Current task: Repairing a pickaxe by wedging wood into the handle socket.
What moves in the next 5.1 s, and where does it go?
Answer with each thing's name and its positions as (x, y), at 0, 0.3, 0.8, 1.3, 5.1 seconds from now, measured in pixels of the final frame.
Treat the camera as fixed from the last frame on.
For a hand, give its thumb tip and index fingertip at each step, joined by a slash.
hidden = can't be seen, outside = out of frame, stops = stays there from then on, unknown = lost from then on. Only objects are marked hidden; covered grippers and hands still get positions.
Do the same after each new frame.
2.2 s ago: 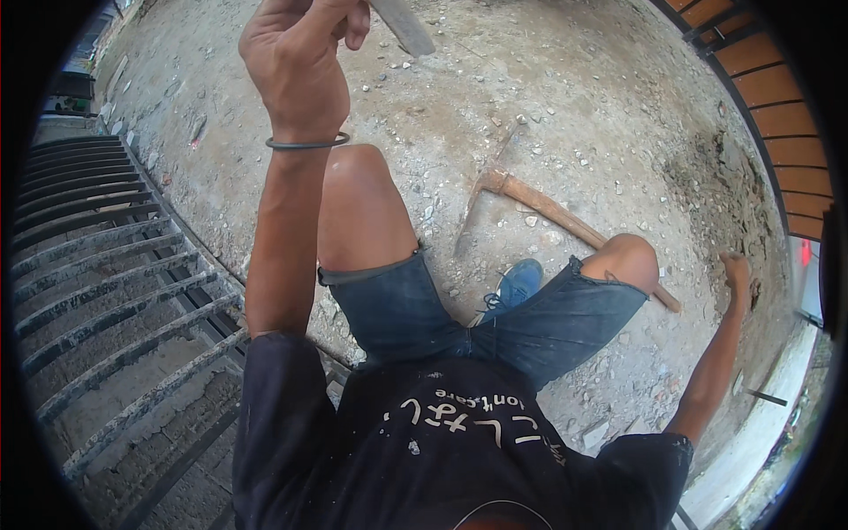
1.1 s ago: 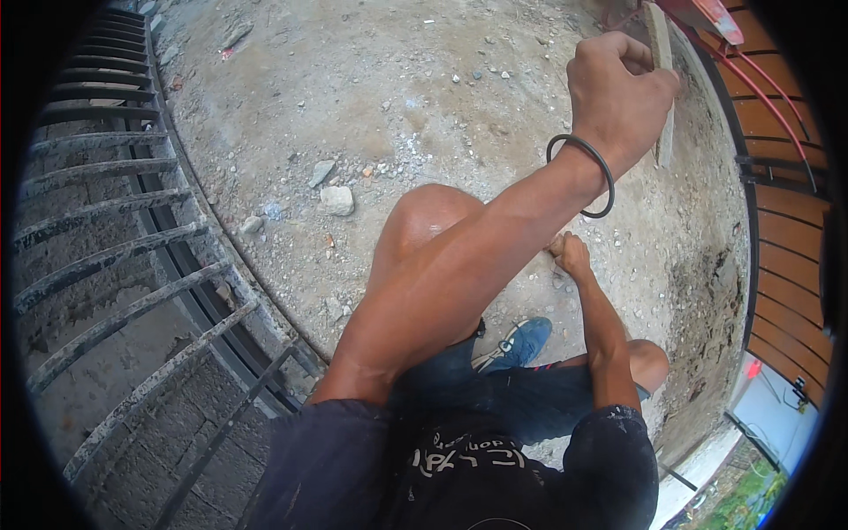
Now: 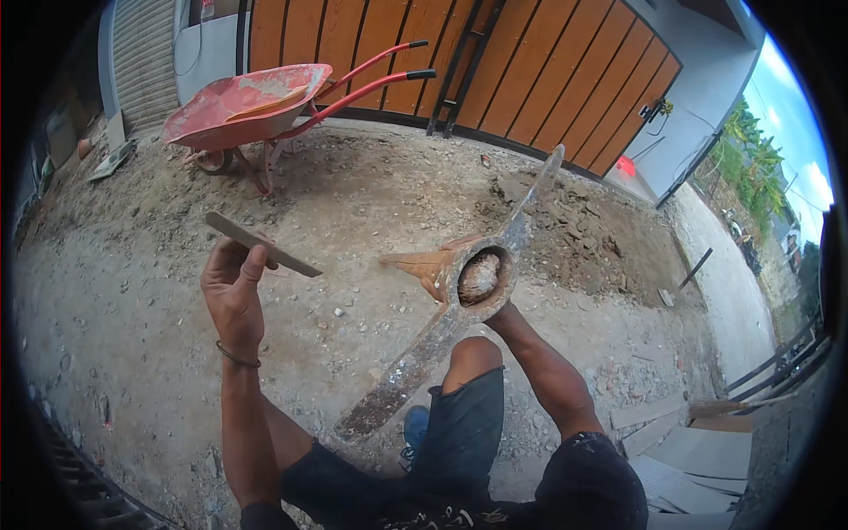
pickaxe with wooden handle: (457, 276) (430, 283) (431, 190) (432, 147) hidden
thin wooden wedge strip: (262, 244) (424, 230) (514, 6) (447, 11) hidden
left hand: (256, 254)/(255, 243) (440, 273)/(425, 237) (510, 40)/(505, 15) (452, 24)/(433, 14) outside
right hand: (432, 286)/(449, 252) (389, 301)/(400, 257) (408, 218)/(421, 171) (408, 181)/(416, 132) unknown

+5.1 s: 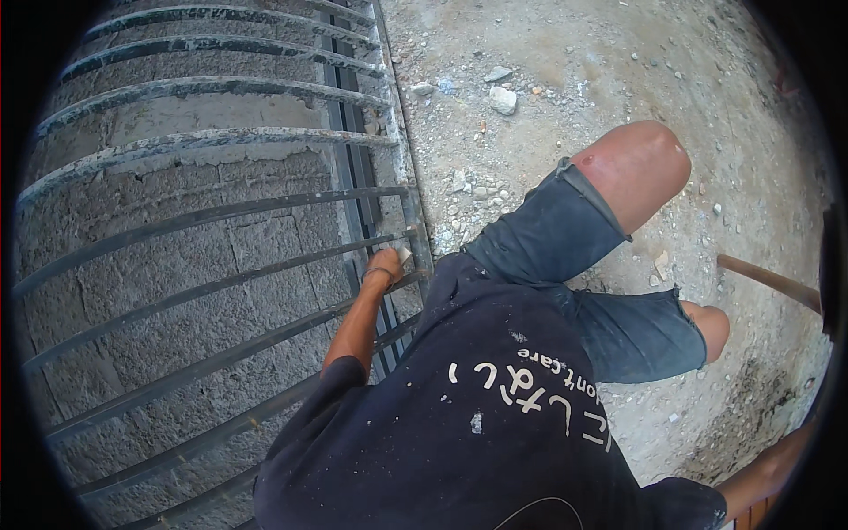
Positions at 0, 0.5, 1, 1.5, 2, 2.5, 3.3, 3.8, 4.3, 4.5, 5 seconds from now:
short grey wood block: (403, 254) (451, 189) (652, 72) hidden hidden (778, 232) (699, 230) (695, 232) (695, 228) (693, 221) (700, 228)
left hand: (399, 264)/(395, 259) (444, 193)/(460, 171) (633, 51)/(653, 57) unknown

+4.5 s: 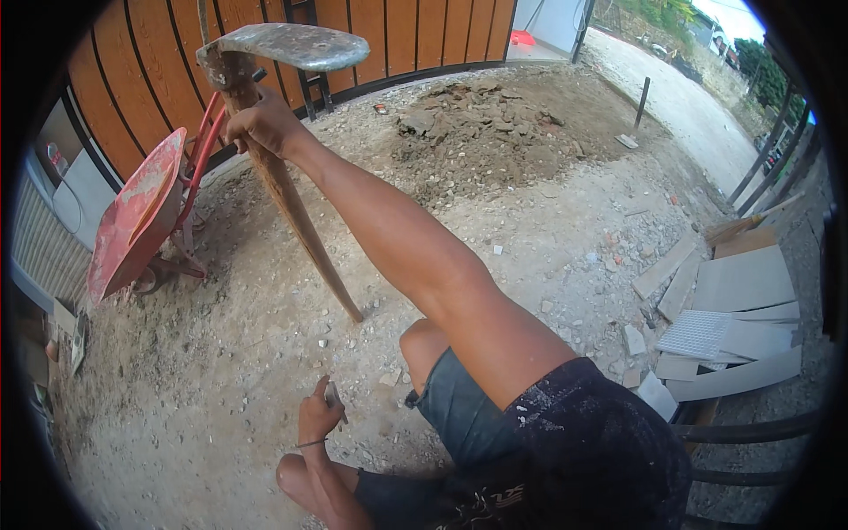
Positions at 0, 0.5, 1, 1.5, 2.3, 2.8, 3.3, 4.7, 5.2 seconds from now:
pickaxe with wooden handle: (268, 162) (274, 166) (284, 153) (302, 161) (205, 214) (198, 230) (208, 213) (297, 292) (294, 395)
thin wooden wedge strip: (203, 20) (223, 13) (242, 7) (196, 27) (114, 82) (107, 86) (125, 62) (284, 376) hidden
short grey wood block: (334, 397) (349, 382) (356, 364) (355, 347) (346, 377) (342, 368) (340, 368) (461, 398) (421, 460)
left hand: (337, 403)/(328, 376) (341, 406)/(330, 378) (341, 405)/(332, 382) (348, 405)/(340, 382) (335, 407)/(324, 383) (328, 411)/(317, 387) (327, 415)/(316, 391) (425, 483)/(411, 448) (212, 378)/(199, 376)
right hand: (230, 133)/(233, 113) (241, 116)/(241, 103) (257, 108)/(252, 94) (271, 94)/(264, 84) (183, 219)/(175, 194) (189, 256)/(176, 222) (195, 233)/(184, 198) (294, 298)/(280, 300) (333, 378)/(330, 380)

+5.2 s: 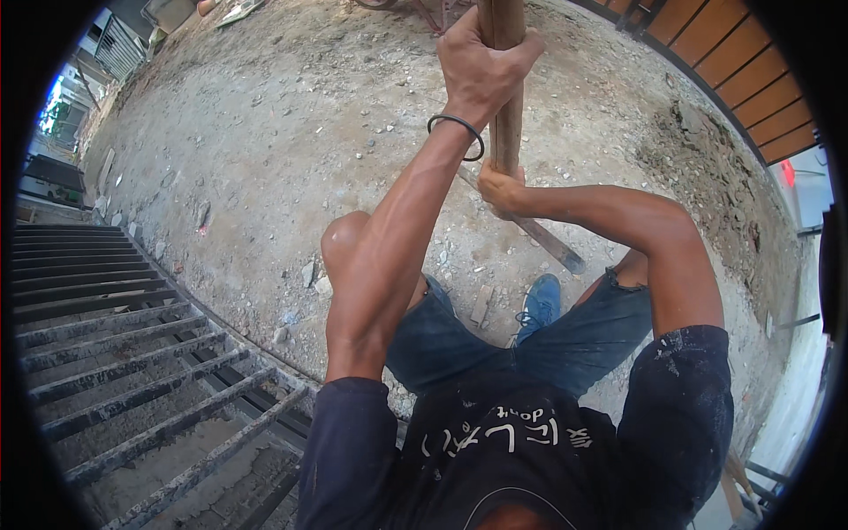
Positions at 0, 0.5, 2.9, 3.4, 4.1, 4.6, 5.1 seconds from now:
pickaxe with wooden handle: (505, 139) (484, 159) (556, 112) (522, 130) (546, 152) (553, 168) (614, 176)
left hand: (538, 38)/(514, 28) (522, 54)/(498, 42) (577, 104)/(568, 103) (526, 116)/(517, 119) (545, 152)/(535, 145) (556, 169)/(547, 160) (456, 199)/(458, 206)
right hand: (513, 173)/(505, 172) (527, 146)/(514, 137) unknown

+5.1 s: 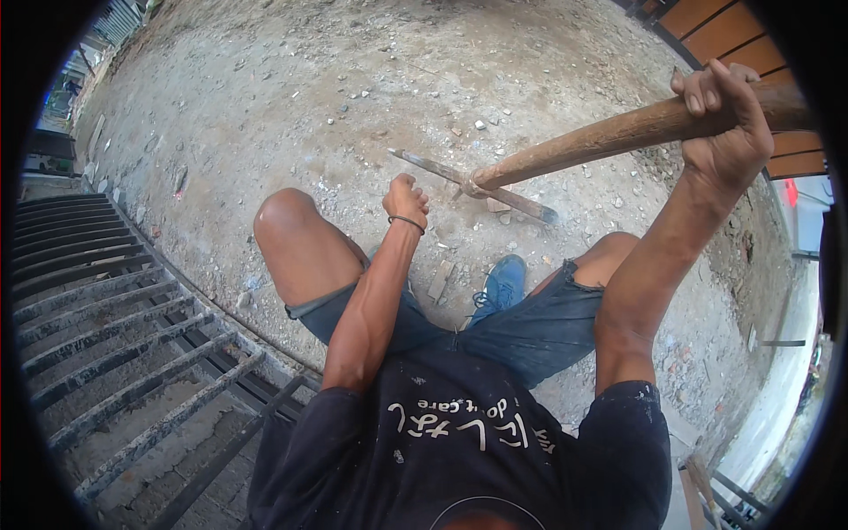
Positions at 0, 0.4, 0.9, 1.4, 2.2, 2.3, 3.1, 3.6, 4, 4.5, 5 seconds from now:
pickaxe with wooden handle: (556, 154) (573, 191) (575, 231) (605, 180) (531, 138) (531, 141) (523, 144) (542, 147) (542, 156) (555, 138) (573, 196)
thin wooden wedge strip: hidden hidden (389, 190) (396, 167) (368, 46) (362, 50) (424, 45) (418, 61) (405, 66) (441, 143) (487, 128)
left hand: (407, 174)/(411, 180) (431, 177)/(446, 180) (374, 181)/(383, 180) (391, 152)/(382, 161) (361, 28)/(360, 34) (353, 28)/(351, 33) (413, 21)/(417, 26) (417, 42)/(412, 43) (404, 49)/(396, 51) (441, 136)/(457, 142) (473, 112)/(492, 114)
right hand: (724, 75)/(726, 79) (816, 233)/(810, 254) (814, 272)/(812, 262) (730, 150)/(735, 156) (541, 66)/(553, 75) (550, 77)/(560, 82) (533, 106)/(540, 105) (593, 91)/(600, 94) (596, 94)/(603, 100) (810, 249)/(802, 240) (729, 296)/(723, 299)

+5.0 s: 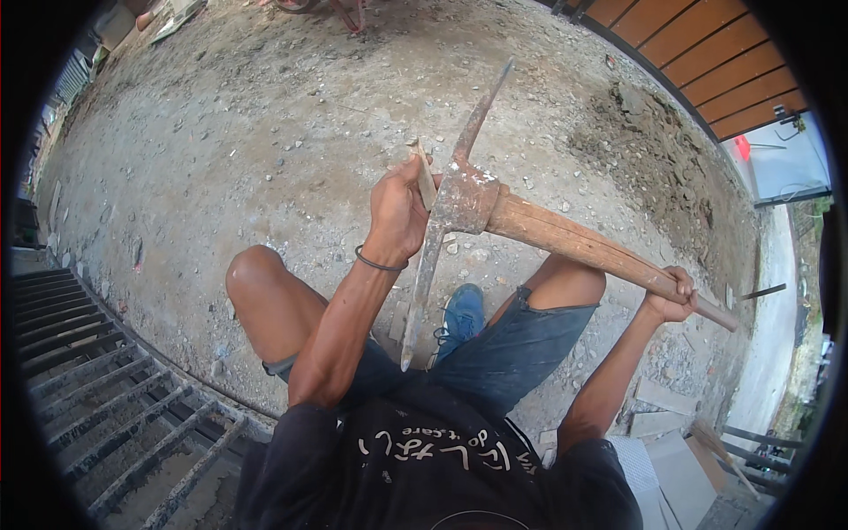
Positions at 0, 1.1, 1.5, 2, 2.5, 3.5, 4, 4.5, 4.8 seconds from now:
pickaxe with wooden handle: (523, 221) (587, 112) (587, 82) (711, 81) (707, 70) (690, 50) (660, 41) (637, 16) (636, 19)
right hand: (694, 293)/(689, 296) (509, 160)/(509, 152) (538, 151)/(526, 145) (682, 55)/(697, 62) (680, 54)/(690, 59) (665, 36)/(673, 39) (633, 33)/(644, 26) (609, 11)/(623, 3) (613, 14)/(624, 5)

